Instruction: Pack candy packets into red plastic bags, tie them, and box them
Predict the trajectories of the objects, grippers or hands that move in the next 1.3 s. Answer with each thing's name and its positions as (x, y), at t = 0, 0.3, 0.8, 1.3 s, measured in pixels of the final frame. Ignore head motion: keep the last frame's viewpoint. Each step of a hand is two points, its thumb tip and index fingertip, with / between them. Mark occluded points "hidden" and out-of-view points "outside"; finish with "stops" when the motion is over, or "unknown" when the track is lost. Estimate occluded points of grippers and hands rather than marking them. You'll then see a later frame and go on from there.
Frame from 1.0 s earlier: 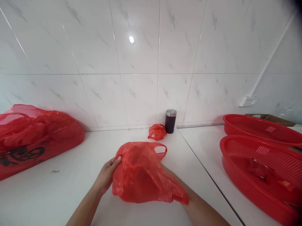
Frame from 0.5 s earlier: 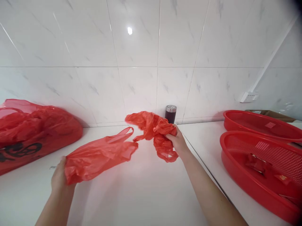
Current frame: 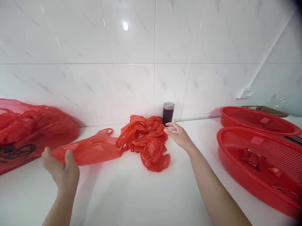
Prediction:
flat red plastic bag: (89, 151) (97, 147) stops
small red plastic bag: (155, 156) (152, 157) (148, 161) (140, 147)
left hand: (73, 150)/(50, 148) (108, 153)/(102, 147) (138, 166)/(139, 158) (109, 147)/(112, 149)
right hand: (165, 129)/(165, 124) (158, 158)/(155, 146) (151, 166)/(150, 156) (167, 130)/(173, 132)

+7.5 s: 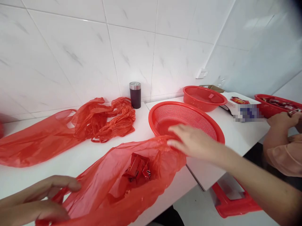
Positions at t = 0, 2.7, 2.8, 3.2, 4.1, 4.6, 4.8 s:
small red plastic bag: (123, 182) (116, 176) (107, 174) (69, 166) (65, 147) outside (9, 150)
handful of red candy packets: (138, 168) (137, 167) (129, 167) (111, 166) (93, 156) hidden hidden
right hand: (169, 145)/(167, 135) (167, 138)/(167, 137) (171, 120)/(167, 125) (153, 79)/(144, 84) (112, 66)/(112, 71) outside (39, 98)/(37, 97)

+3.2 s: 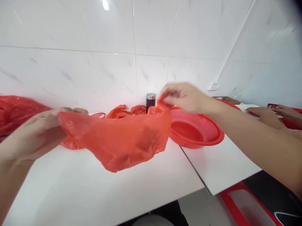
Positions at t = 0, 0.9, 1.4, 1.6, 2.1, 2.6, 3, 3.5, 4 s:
small red plastic bag: (124, 139) (93, 110) hidden hidden hidden (116, 95) (93, 147) (100, 170) (102, 164)
handful of red candy packets: (139, 148) (127, 142) hidden hidden hidden hidden hidden hidden hidden
right hand: (169, 96)/(163, 99) (144, 88)/(143, 90) (92, 94)/(86, 92) (106, 105)/(105, 104) (121, 114)/(115, 113) (133, 133)/(130, 140) (143, 141)/(142, 147) (129, 163)/(135, 161) (134, 152)/(141, 153)

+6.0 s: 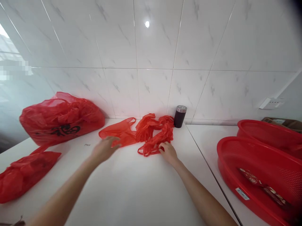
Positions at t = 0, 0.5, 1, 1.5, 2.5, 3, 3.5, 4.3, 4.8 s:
small red plastic bag: (153, 146) (181, 144) (182, 152) (166, 173) (171, 186) (175, 197) (179, 198) (173, 180) (175, 181)
red and gold candy packets: (252, 178) (252, 178) (252, 178) (252, 178) (252, 178) (238, 176) (226, 174) (184, 176) (184, 176)
red and white candy packets: (276, 196) (276, 196) (276, 196) (276, 196) (276, 196) (276, 196) (276, 196) (276, 196) (219, 164)
right hand: (161, 148)/(159, 148) (205, 144)/(205, 144) (208, 152)/(206, 153) (176, 163)/(166, 160) unknown

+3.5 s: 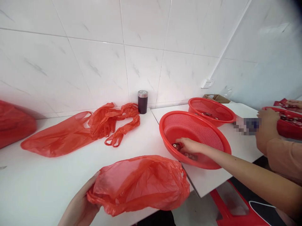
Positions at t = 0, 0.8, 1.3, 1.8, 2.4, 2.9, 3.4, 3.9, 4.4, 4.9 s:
small red plastic bag: (139, 185) (133, 170) (132, 173) (133, 175) (116, 173) (112, 166) (85, 162) (89, 200) (93, 171) (100, 175)
red and gold candy packets: (178, 146) (132, 167) (132, 167) (132, 167) (132, 167) (125, 166) hidden hidden hidden hidden
red and white candy packets: (190, 156) (190, 156) (173, 141) (173, 127) (113, 176) (104, 179) (90, 163) hidden hidden hidden
left hand: (105, 177)/(107, 169) (98, 166)/(102, 161) (88, 180)/(90, 168) (87, 186)/(89, 187) (71, 188)/(66, 176) (17, 187)/(25, 185) outside/(5, 132) (84, 141)/(72, 164) (82, 177)/(93, 169) (69, 168)/(85, 172)
right hand: (181, 149)/(176, 147) (154, 138)/(153, 134) (175, 142)/(173, 138) (169, 129)/(168, 124) (134, 171)/(130, 164) (150, 130)/(152, 129) (128, 114)/(122, 106) (82, 146)/(82, 142) (91, 146)/(85, 144) (118, 144)/(123, 152)

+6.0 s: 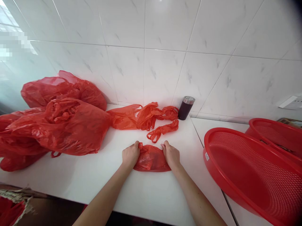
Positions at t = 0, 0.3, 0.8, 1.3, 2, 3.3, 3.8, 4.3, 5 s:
flat red plastic bag: (123, 117) (123, 117) (123, 117) (123, 117) (152, 119) (149, 117) (149, 117) (149, 117) hidden
bunch of crumpled red plastic bags: (152, 117) (152, 117) (152, 117) (154, 113) (177, 126) (164, 120) stops
small red plastic bag: (152, 159) (153, 159) (153, 160) (141, 150) (141, 150) (141, 150) (141, 150) (141, 150) (150, 157)
red bag stuffed with bags: (76, 127) (76, 127) (76, 127) (73, 128) (112, 104) (104, 104) (124, 104) (125, 102) (142, 116)
red bag stuffed with bags: (18, 133) (18, 133) (18, 133) (18, 133) (18, 133) (34, 131) (77, 112) (92, 110) (113, 108)
left hand: (141, 148)/(137, 147) (133, 149)/(131, 152) (80, 135)/(51, 128) (82, 141)/(75, 140) (113, 116)/(113, 111) (20, 116)/(15, 116) (52, 101)/(54, 102) unknown
right hand: (162, 145)/(163, 148) (168, 145)/(168, 148) (166, 145)/(166, 147) (139, 121)/(138, 118) (152, 127)/(155, 127) (96, 114)/(97, 101) (124, 113)/(127, 110) (129, 117)/(129, 105) (152, 162)/(155, 149)

